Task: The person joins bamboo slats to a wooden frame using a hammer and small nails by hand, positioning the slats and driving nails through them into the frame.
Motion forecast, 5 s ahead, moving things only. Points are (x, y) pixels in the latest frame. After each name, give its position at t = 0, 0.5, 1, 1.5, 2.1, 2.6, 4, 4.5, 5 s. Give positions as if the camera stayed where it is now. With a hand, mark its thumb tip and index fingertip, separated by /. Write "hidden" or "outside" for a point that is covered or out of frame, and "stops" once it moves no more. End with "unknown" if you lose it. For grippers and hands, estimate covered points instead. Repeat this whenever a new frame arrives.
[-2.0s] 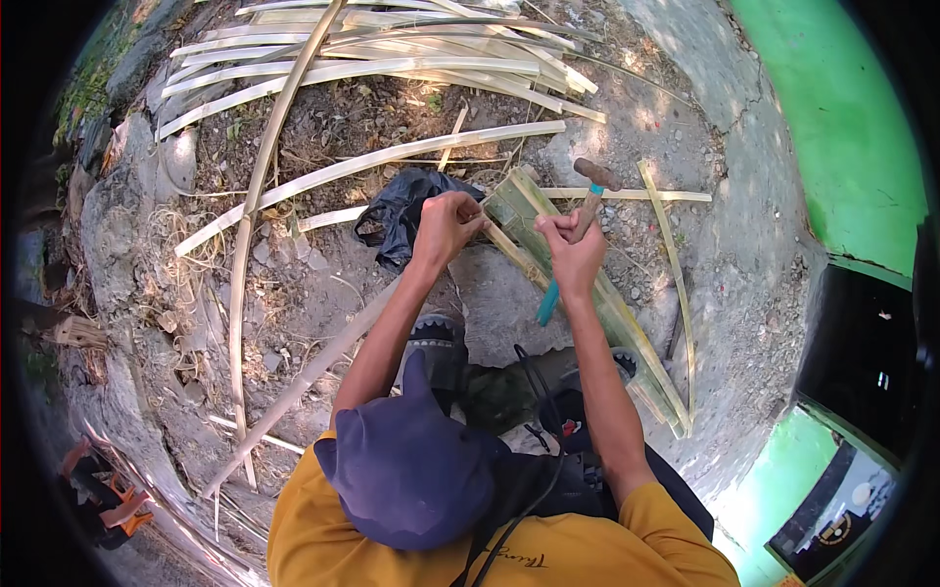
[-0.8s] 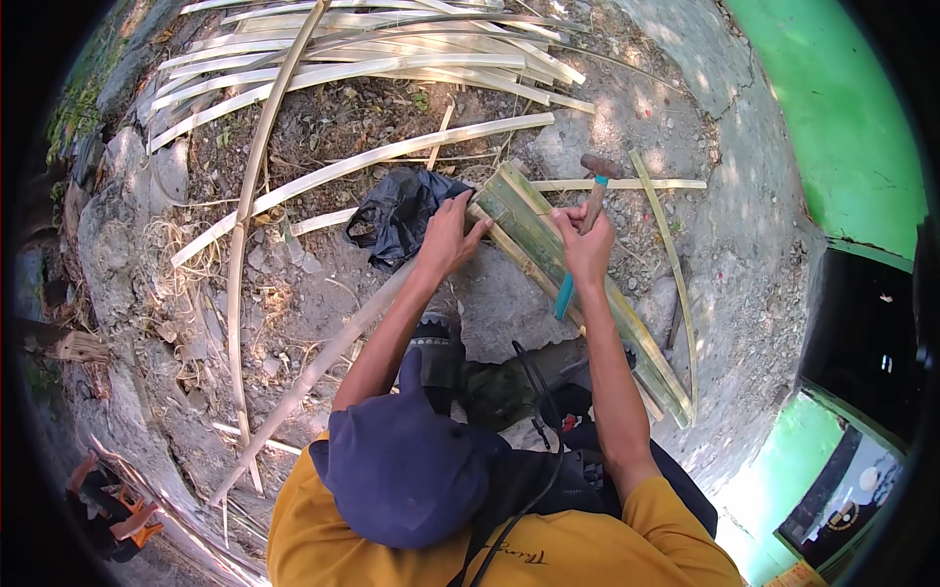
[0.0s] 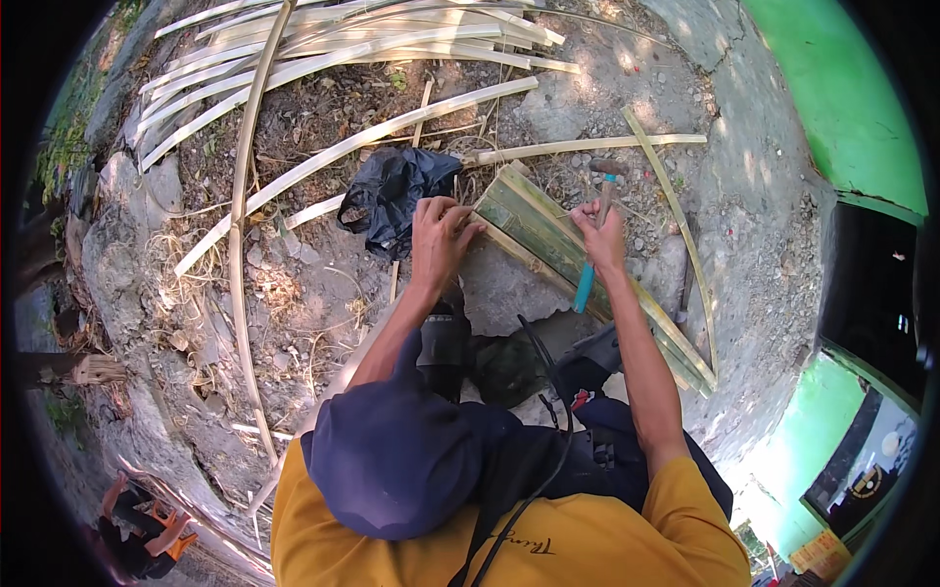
hammer with teal grip: (604, 210) (600, 205) (554, 212) (577, 202) (546, 221) (526, 212) (599, 200) stops
left hand: (480, 218)/(468, 201) (476, 225)/(471, 200) (477, 228)/(467, 205) (479, 226)/(471, 206) (481, 229)/(472, 209) (480, 227)/(466, 201) (509, 261)/(527, 246) stops
right hand: (573, 206)/(590, 204) (571, 200)/(587, 202) (522, 216)/(539, 211) (541, 207)/(559, 202) (513, 227)/(528, 217) (496, 217)/(512, 210) (561, 193)/(582, 194) stops

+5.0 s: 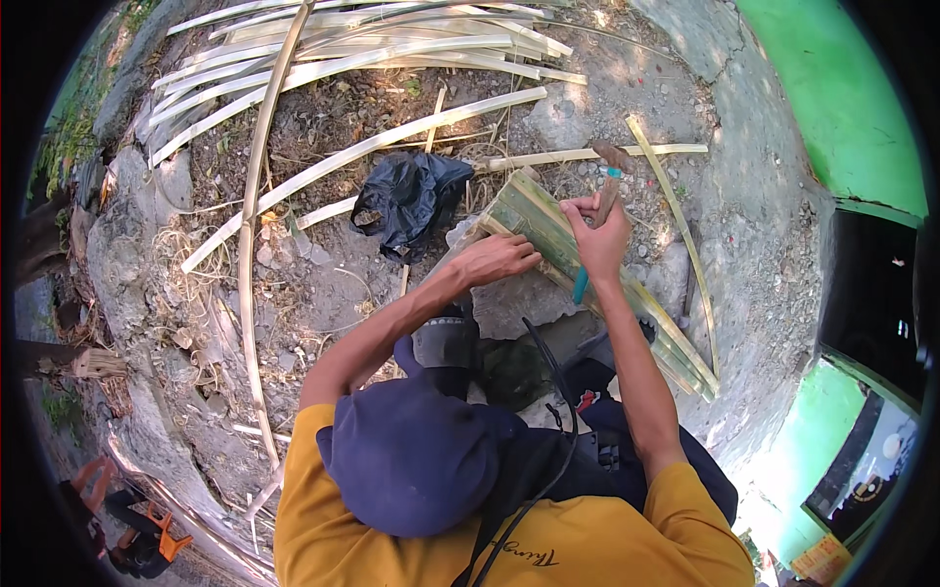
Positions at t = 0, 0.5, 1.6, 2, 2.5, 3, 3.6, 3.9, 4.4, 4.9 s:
hammer with teal grip: (605, 203) (607, 204) (554, 223) (530, 213) (525, 210) (525, 211) (525, 210) (520, 210) (522, 213) (533, 214)
bamboo slat panel on wooden frame: (577, 261) (578, 262) (596, 273) (590, 272) stops
left hand: (517, 262)/(533, 250) (520, 270)/(532, 253) (480, 220)/(475, 210) (480, 219)/(476, 210) (479, 220)/(478, 210) (480, 220)/(477, 210) (481, 218)/(478, 210) (482, 224)/(481, 211) (487, 223)/(487, 215) (496, 227)/(488, 203)
right hand: (568, 198)/(587, 197) (569, 200)/(590, 199) (519, 223)/(539, 217) (501, 219)/(518, 209) (499, 218)/(517, 208) (499, 218)/(515, 208) (498, 217)/(515, 204) (494, 219)/(510, 204) (494, 220)/(512, 210) (503, 219)/(519, 212)

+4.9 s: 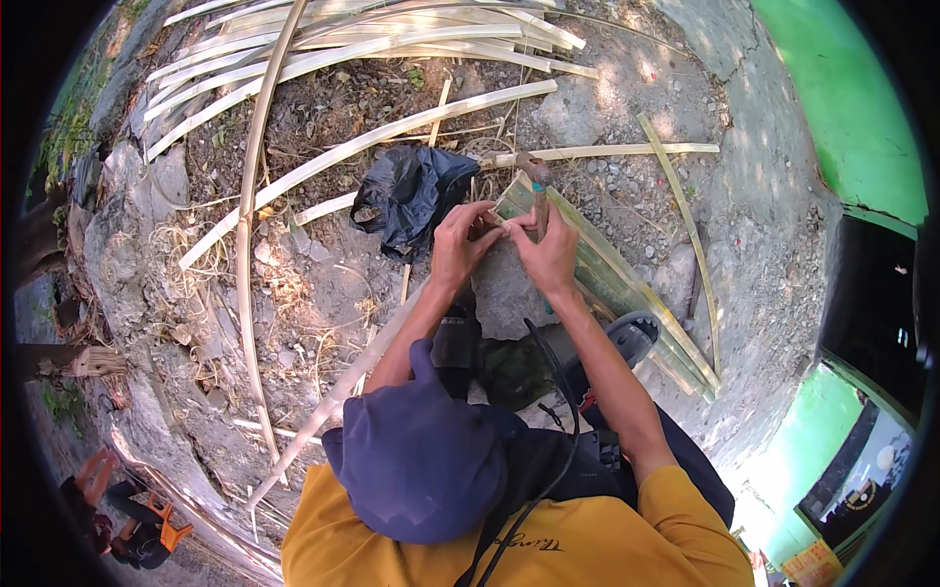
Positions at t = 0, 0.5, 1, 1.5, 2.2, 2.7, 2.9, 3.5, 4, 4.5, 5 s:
hammer with teal grip: (540, 214) (538, 212) (553, 212) (542, 210) (527, 207) (543, 213) (540, 213) (534, 211) (539, 219) (531, 241) (534, 261)
left hand: (502, 226)/(494, 200) (501, 224)/(494, 205) (502, 220)/(491, 206) (501, 221)/(494, 206) (497, 224)/(493, 213) (500, 223)/(495, 205) (501, 224)/(491, 199) (499, 225)/(496, 214) (504, 222)/(495, 221) stops
right hand: (509, 218)/(527, 211) (507, 216)/(526, 211) (520, 214)/(536, 209) (510, 214)/(529, 210) (499, 218)/(517, 201) (509, 215)/(527, 213) (507, 215)/(526, 212) (502, 218)/(520, 209) (519, 222)/(530, 224) (525, 241)/(525, 244) (527, 267)/(525, 260)

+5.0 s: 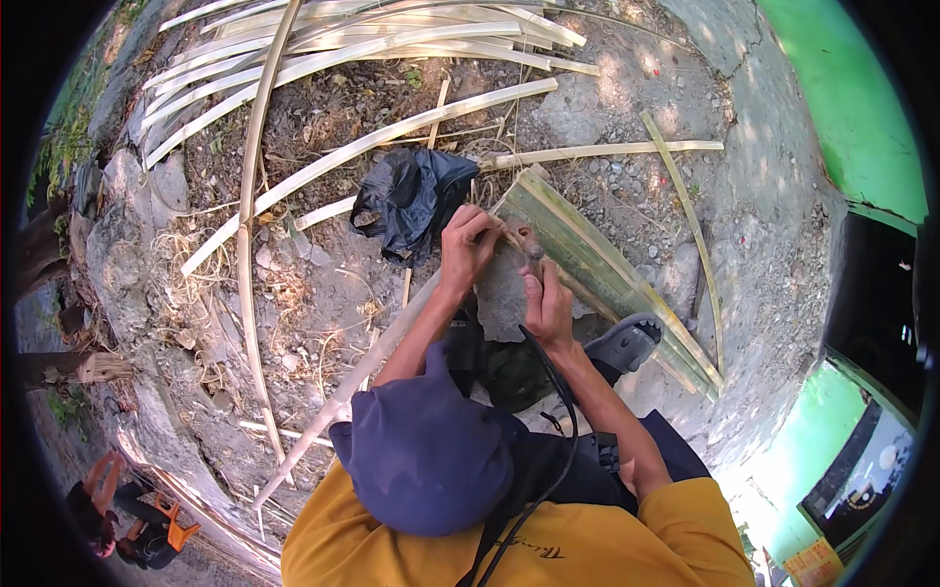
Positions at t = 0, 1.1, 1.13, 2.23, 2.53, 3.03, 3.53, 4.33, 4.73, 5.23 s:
hammer with teal grip: (535, 264) (531, 265) (527, 263) (543, 277) (546, 277) (539, 266) (526, 270) (537, 269) (565, 245) (546, 255)
bamboo slat panel on wooden frame: (595, 270) (593, 269) (593, 269) (595, 270) (595, 271) (594, 272) (588, 271) (587, 268) (586, 267) (576, 261)
left hand: (499, 225)/(491, 223) (499, 224)/(487, 224) (499, 224)/(487, 224) (503, 223)/(487, 224) (501, 222)/(487, 222) (501, 225)/(494, 214) (500, 242)/(472, 191) (501, 239)/(467, 193) (503, 231)/(494, 217) (495, 230)/(491, 222)
right hand: (528, 271)/(526, 263) (525, 269)/(527, 265) (525, 271)/(527, 267) (524, 281)/(529, 274) (528, 279)/(532, 273) (530, 272)/(531, 269) (519, 283)/(521, 274) (524, 279)/(528, 270) (558, 249)/(560, 236) (550, 262)/(549, 249)

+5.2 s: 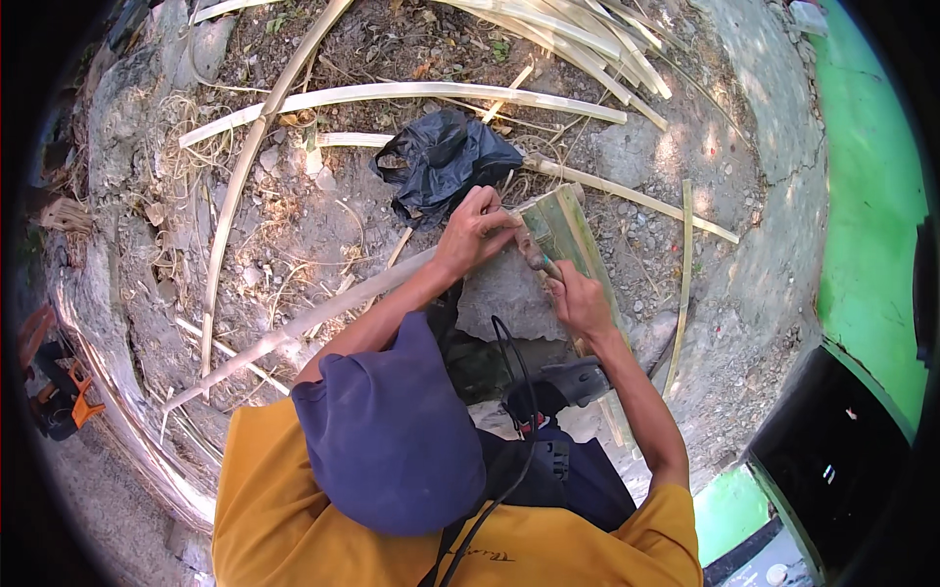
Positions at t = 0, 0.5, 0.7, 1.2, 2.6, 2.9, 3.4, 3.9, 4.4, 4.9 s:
hammer with teal grip: (549, 269) (549, 264) (559, 278) (567, 292) (551, 257) (556, 255) (551, 254) (572, 283) (551, 255) (559, 261)
left hand: (512, 225)/(513, 216) (516, 225)/(516, 214) (520, 226)/(521, 207) (518, 234)/(524, 206) (519, 234)/(525, 207) (519, 235)/(525, 207) (517, 234)/(525, 206) (515, 235)/(526, 206) (518, 236)/(515, 189) (494, 229)/(480, 222)

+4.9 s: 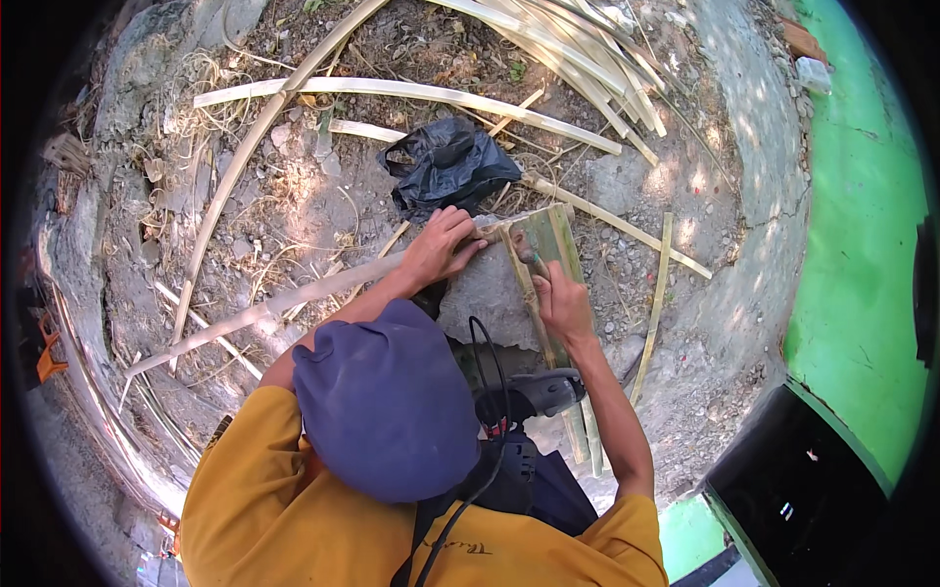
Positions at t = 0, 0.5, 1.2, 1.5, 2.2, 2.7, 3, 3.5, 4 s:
hammer with teal grip: (540, 271) (557, 288) (532, 260) (551, 271) (554, 248) (619, 270) (598, 280) (639, 298) (709, 434)
bamboo slat panel on wooden frame: (558, 308) (555, 302) (558, 309) (563, 304) (564, 304) (567, 307) (564, 309) (594, 349) (723, 425)
left hand: (482, 234)/(470, 226) (480, 236)/(468, 232) (483, 235)/(473, 228) (485, 233)/(474, 223) (488, 231)/(476, 222) (484, 245)/(458, 211) (476, 244)/(455, 225) (546, 264)/(487, 278) (706, 360)/(569, 386)
right hand: (535, 268)/(544, 267) (537, 275)/(547, 275) (529, 267)/(540, 271) (539, 270)/(546, 268) (552, 249)/(556, 256) (592, 256)/(613, 264) (567, 265)/(593, 268) (604, 308)/(630, 299) (689, 421)/(700, 427)

